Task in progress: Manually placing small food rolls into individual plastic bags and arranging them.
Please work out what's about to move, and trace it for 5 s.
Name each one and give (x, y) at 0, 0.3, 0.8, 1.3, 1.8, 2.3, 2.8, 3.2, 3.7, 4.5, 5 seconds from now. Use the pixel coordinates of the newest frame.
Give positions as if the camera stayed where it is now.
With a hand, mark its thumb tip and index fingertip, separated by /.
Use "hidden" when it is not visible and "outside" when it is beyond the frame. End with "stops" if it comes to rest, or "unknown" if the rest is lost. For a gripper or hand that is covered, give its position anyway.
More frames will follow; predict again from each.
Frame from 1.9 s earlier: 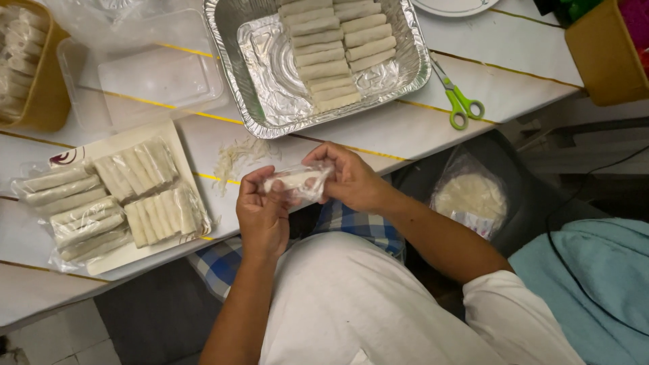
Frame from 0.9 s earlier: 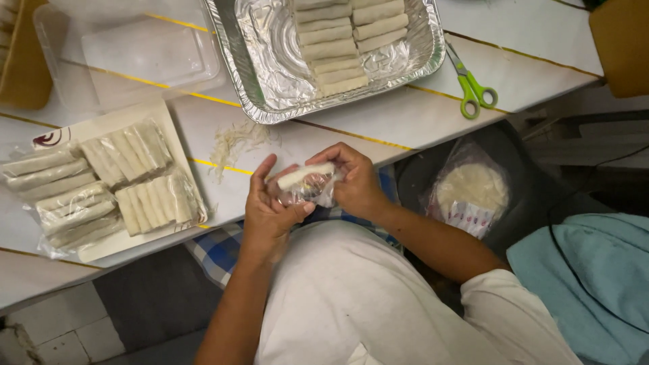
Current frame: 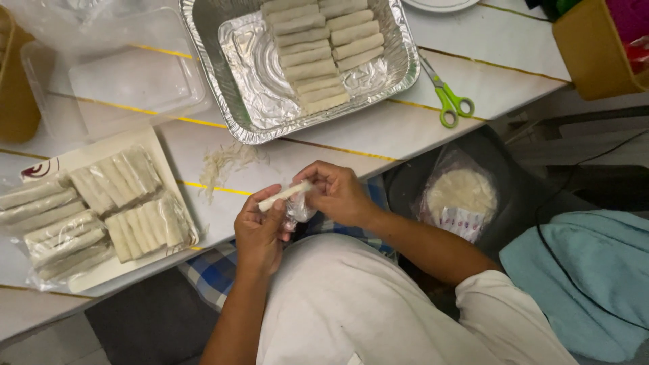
small clear plastic bag with rolls: (291, 202) (282, 193) (276, 184) (276, 181) (274, 182) (274, 181) (281, 184) (284, 191) (285, 207) (262, 200) (252, 213)
white spring roll: (310, 71) (310, 71) (310, 71) (307, 71) (310, 75) (325, 157) (315, 179) (311, 188) (295, 203) (273, 193) (254, 222)
left hand: (280, 200)/(277, 190) (265, 191)/(263, 184) (257, 180)/(258, 175) (257, 176)/(260, 171) (256, 175)/(260, 171) (254, 175)/(258, 171) (258, 179)/(262, 176) (264, 184)/(271, 182) (257, 186)/(285, 189) (256, 204)/(253, 187) (228, 211)/(248, 188)
right hand: (301, 200)/(297, 182) (316, 194)/(306, 150) (324, 76)/(324, 52) (318, 81)/(325, 69) (319, 84)/(320, 70) (337, 168)/(330, 153) (325, 182)/(317, 170) (318, 192)/(311, 185) (311, 204)/(305, 205) (266, 227)/(276, 211) (261, 216)/(263, 212)

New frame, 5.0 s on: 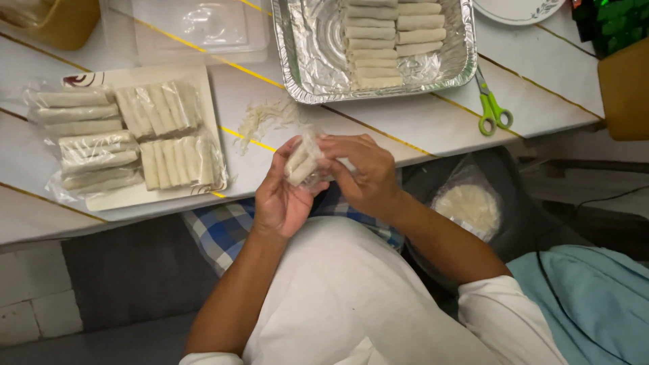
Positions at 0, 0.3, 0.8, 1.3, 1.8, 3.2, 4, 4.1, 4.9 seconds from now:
small clear plastic bag with rolls: (304, 160) (302, 161) (301, 158) (308, 158) (311, 153) (298, 133) (297, 135) (297, 135) (310, 142)
white spring roll: (305, 168) (301, 169) (303, 164) (307, 165) (311, 160) (302, 140) (297, 141) (298, 141) hidden
white spring roll: (369, 23) (369, 23) (369, 23) (369, 23) (369, 23) (370, 12) (383, 45) (382, 77) (349, 145)
left hand: (276, 155)/(299, 138) (283, 160)/(296, 141) (294, 161)/(292, 141) (291, 162)/(297, 148) (294, 159)/(297, 150) (287, 134)/(289, 127) (283, 132)/(287, 125) (283, 130)/(289, 124) (294, 136)/(300, 130)
right hand: (322, 159)/(322, 157) (322, 156)/(323, 153) (318, 180)/(331, 155) (330, 164)/(335, 163) (336, 161)/(339, 157) (386, 11)/outside (400, 45)/(400, 32) (393, 78)/(394, 57) (367, 140)/(361, 130)

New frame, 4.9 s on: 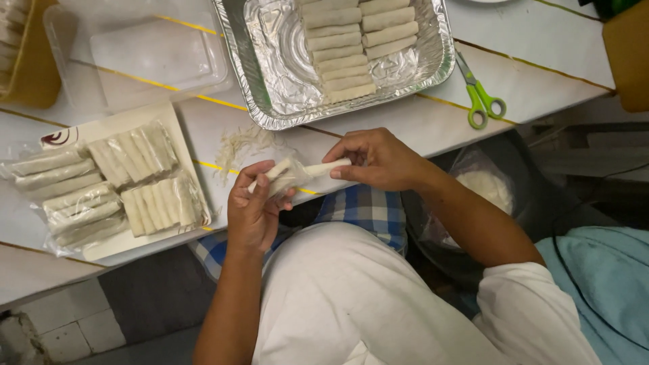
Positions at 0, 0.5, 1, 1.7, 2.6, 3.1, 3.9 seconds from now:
small clear plastic bag with rolls: (280, 176) (289, 182) (284, 185) (261, 188) (240, 221) (246, 219) (235, 213)
white spring roll: (324, 168) (313, 178) (304, 181) (268, 174) (249, 201) (247, 200) (239, 218)
left hand: (261, 174)/(269, 164) (263, 176)/(280, 167) (275, 182)/(278, 168) (245, 190)/(253, 172) (228, 203)/(246, 189) (232, 203)/(239, 191) (197, 209)/(227, 182)
right hand: (332, 173)/(325, 163) (320, 182)/(313, 170) (305, 182)/(301, 170) (260, 202)/(267, 190) (237, 252)/(233, 251) (251, 234)/(239, 209) (245, 213)/(250, 196)

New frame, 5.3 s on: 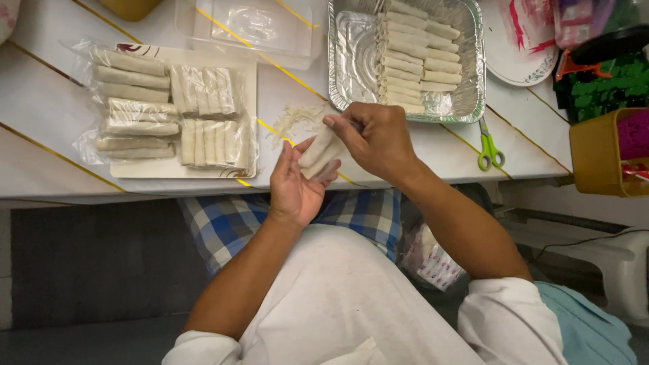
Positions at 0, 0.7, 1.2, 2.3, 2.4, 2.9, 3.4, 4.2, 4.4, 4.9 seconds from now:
small clear plastic bag with rolls: (321, 151) (309, 152) (316, 156) (310, 148) (308, 145) (318, 147) (312, 144) (313, 145) (310, 142) (319, 134)
white spring roll: (323, 157) (310, 158) hidden hidden hidden hidden hidden hidden hidden hidden
left hand: (283, 141)/(317, 139) (267, 144)/(299, 137) (320, 157)/(316, 141) (306, 156)/(298, 142) (303, 153)/(296, 139) (274, 142)/(304, 136) (302, 153)/(315, 149) (306, 146)/(298, 145) (302, 143)/(294, 143) (299, 133)/(300, 132)
right hand: (330, 118)/(339, 130) (325, 135)/(331, 134) (315, 133)/(310, 120) (328, 133)/(317, 125) (328, 132)/(319, 121) (333, 126)/(322, 121) (328, 131)/(316, 127) (340, 125)/(330, 121) (348, 120)/(337, 117) (378, 126)/(384, 98)

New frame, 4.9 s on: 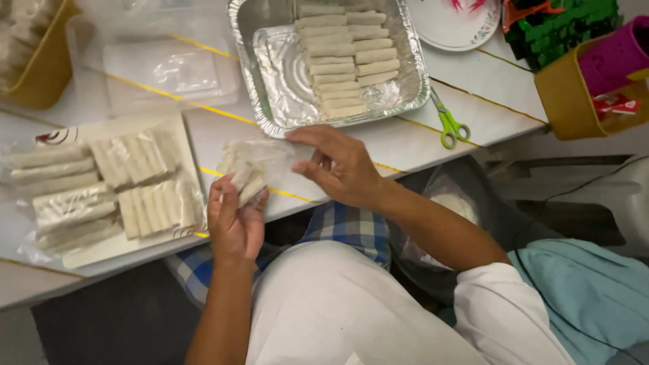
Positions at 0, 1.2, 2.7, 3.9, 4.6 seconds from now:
small clear plastic bag with rolls: (250, 176) (259, 150) (252, 146) (257, 152) (261, 152)
left hand: (227, 183)/(230, 179) (233, 157)/(239, 155) (226, 154)/(232, 152) (231, 157)/(237, 156) (235, 156)/(240, 156)
right hand: (292, 164)/(288, 134) (373, 33)/(368, 14) (324, 9)/outside (331, 33)/(328, 17) (360, 38)/(360, 28)

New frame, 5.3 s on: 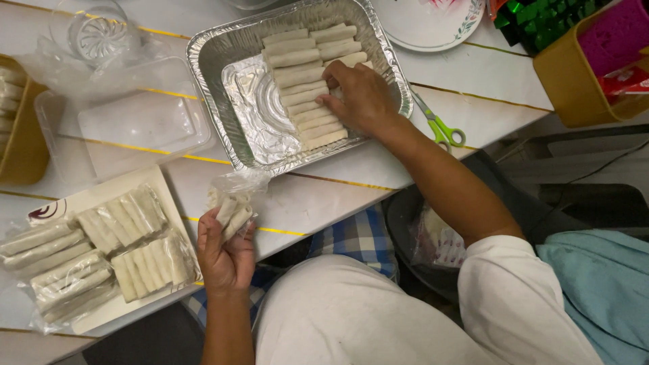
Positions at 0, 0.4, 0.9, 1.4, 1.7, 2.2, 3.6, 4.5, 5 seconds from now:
small clear plastic bag with rolls: (236, 207) (237, 207) (237, 206) (236, 207) (237, 211) (243, 225) (253, 245) (252, 244) (246, 245)
white spring roll: (303, 88) (303, 88) (304, 99) (302, 96) (307, 105) (293, 173) (306, 203) (279, 215) (266, 220)
left hand: (211, 219)/(217, 215) (211, 219)/(218, 214) (210, 217)/(217, 213) (212, 220)/(216, 215) (210, 222)/(216, 216) (217, 229)/(226, 221) (236, 241)/(236, 235) (230, 244)/(236, 233) (225, 244)/(231, 236)
right hand: (319, 100)/(327, 81) (318, 104)/(325, 82) (315, 109)/(319, 93) (314, 99)/(313, 87) (318, 105)/(314, 100) (306, 169)/(299, 162) (313, 202)/(311, 198) (281, 214)/(278, 208) (259, 252)/(252, 228)

